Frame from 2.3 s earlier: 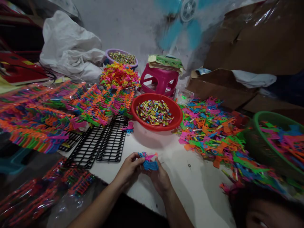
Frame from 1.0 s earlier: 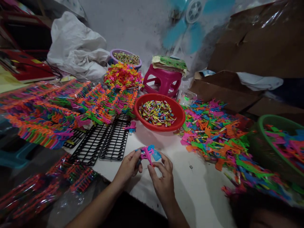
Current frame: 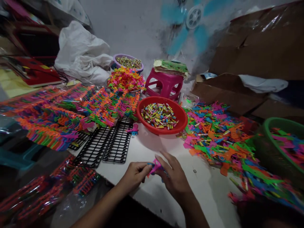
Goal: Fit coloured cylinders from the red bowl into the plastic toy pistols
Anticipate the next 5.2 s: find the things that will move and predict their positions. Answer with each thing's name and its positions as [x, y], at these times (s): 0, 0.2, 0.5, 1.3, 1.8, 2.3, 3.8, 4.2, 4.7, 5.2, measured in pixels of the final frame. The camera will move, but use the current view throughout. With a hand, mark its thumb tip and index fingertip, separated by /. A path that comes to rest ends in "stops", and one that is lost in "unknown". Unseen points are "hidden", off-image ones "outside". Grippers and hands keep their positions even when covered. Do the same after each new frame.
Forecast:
blue and pink toy pistol: [156, 167] [160, 176] [156, 169] [155, 175] [154, 176] [153, 180] [162, 164] [160, 166] [158, 174] [167, 158]
small coloured cylinder: [150, 165] [149, 169] [136, 167] hidden hidden hidden [144, 167] [148, 168] [143, 170] hidden
left hand: [153, 165]/[154, 176] [153, 169]/[154, 180] [147, 174]/[149, 164] [145, 176]/[152, 174] [146, 177]/[152, 174] [147, 177]/[154, 175] [149, 171]/[147, 156] [154, 171]/[153, 163] [151, 175]/[151, 175] [149, 163]/[151, 159]
right hand: [158, 170]/[156, 159] [159, 172]/[156, 165] [158, 170]/[157, 163] [157, 178]/[150, 171] [156, 174]/[149, 169] [156, 174]/[150, 170] [163, 160]/[159, 161] [156, 164]/[156, 166] [165, 175]/[155, 171] [164, 160]/[164, 168]

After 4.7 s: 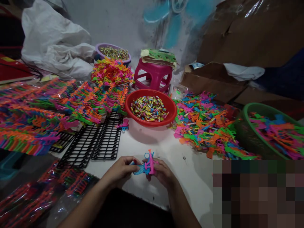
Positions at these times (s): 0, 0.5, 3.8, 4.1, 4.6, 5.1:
blue and pink toy pistol: [146, 166] [156, 150] hidden [188, 147] stops
handful of coloured cylinders: hidden hidden [142, 113] [149, 117] [136, 158] [128, 159]
left hand: [140, 168]/[140, 167] [138, 156]/[140, 152] [125, 154]/[123, 145] [119, 156]/[123, 150] [137, 164]/[142, 160] [131, 159]/[134, 159]
right hand: [153, 166]/[145, 163] [153, 152]/[153, 159] [142, 106]/[144, 110] [145, 112]/[149, 113] [139, 155]/[142, 153] [136, 171]/[129, 167]

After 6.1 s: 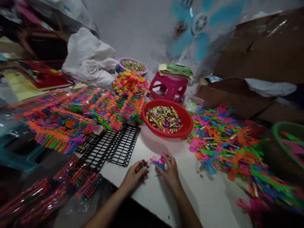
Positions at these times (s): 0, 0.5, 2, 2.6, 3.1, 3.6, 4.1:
pink and blue toy pistol: [159, 163] [159, 165] [159, 165] [169, 170] [162, 164] [206, 153] hidden
handful of coloured cylinders: [141, 166] [142, 167] [145, 169] [145, 174] [146, 173] [142, 164] [143, 163]
left hand: [147, 167]/[147, 163] [151, 164]/[149, 163] [155, 169]/[155, 167] [155, 172]/[155, 174] [156, 172]/[156, 168] [149, 162]/[149, 156] [150, 161]/[150, 158]
right hand: [158, 165]/[161, 156] [156, 170]/[161, 158] [162, 161]/[161, 164] [164, 170]/[163, 172] [160, 166]/[157, 168] [204, 149]/[203, 152] [158, 128]/[157, 122]

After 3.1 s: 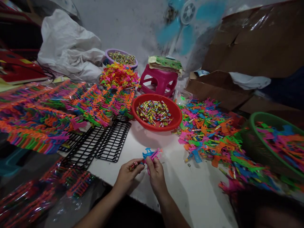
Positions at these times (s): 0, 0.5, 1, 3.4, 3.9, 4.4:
pink and blue toy pistol: [151, 156] [193, 143] hidden hidden hidden hidden
handful of coloured cylinders: [134, 166] [132, 158] [132, 157] hidden hidden [141, 150]
left hand: [144, 165]/[145, 161] [138, 156]/[138, 149] [139, 154]/[140, 151] unknown
right hand: [148, 158]/[145, 160] [191, 140]/[190, 142] [148, 122]/[148, 116] [250, 135]/[256, 128] [249, 133]/[249, 132] [280, 122]/[288, 117]

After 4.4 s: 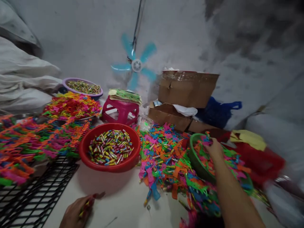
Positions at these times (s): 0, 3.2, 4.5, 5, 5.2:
handful of coloured cylinders: [85, 206] outside outside outside outside
pink toy pistol: hidden [100, 220] outside outside outside
handful of assorted toy pistols: [206, 141] outside stops
left hand: [90, 205]/[93, 197] outside outside outside outside
right hand: [204, 143]/[207, 139] [101, 219]/[105, 224] outside [87, 224]/outside [88, 223]/outside

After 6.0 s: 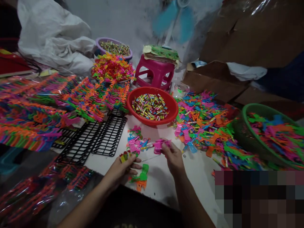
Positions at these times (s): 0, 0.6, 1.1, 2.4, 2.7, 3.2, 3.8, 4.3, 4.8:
handful of coloured cylinders: [125, 156] [120, 156] [121, 157] [117, 163] [119, 162] [112, 157] [117, 166] [120, 166] [120, 178]
pink toy pistol: [161, 146] [138, 159] [139, 162] [135, 165] [137, 166] [142, 167] [143, 167] [142, 168] [143, 170]
left hand: [138, 154]/[139, 159] [135, 158]/[130, 150] [134, 157]/[134, 152] [130, 163]/[131, 158] [133, 169]/[130, 166] [125, 162]/[123, 160] [138, 166]/[129, 167] [137, 169]/[130, 169] [138, 176]/[131, 176]
right hand: [163, 144]/[160, 140] [149, 164]/[145, 157] [150, 163]/[148, 162] [151, 182]/[148, 185] [152, 169]/[152, 171] [161, 173]/[158, 174] [161, 173]/[159, 175] [159, 173]/[155, 176] [154, 168]/[158, 163]

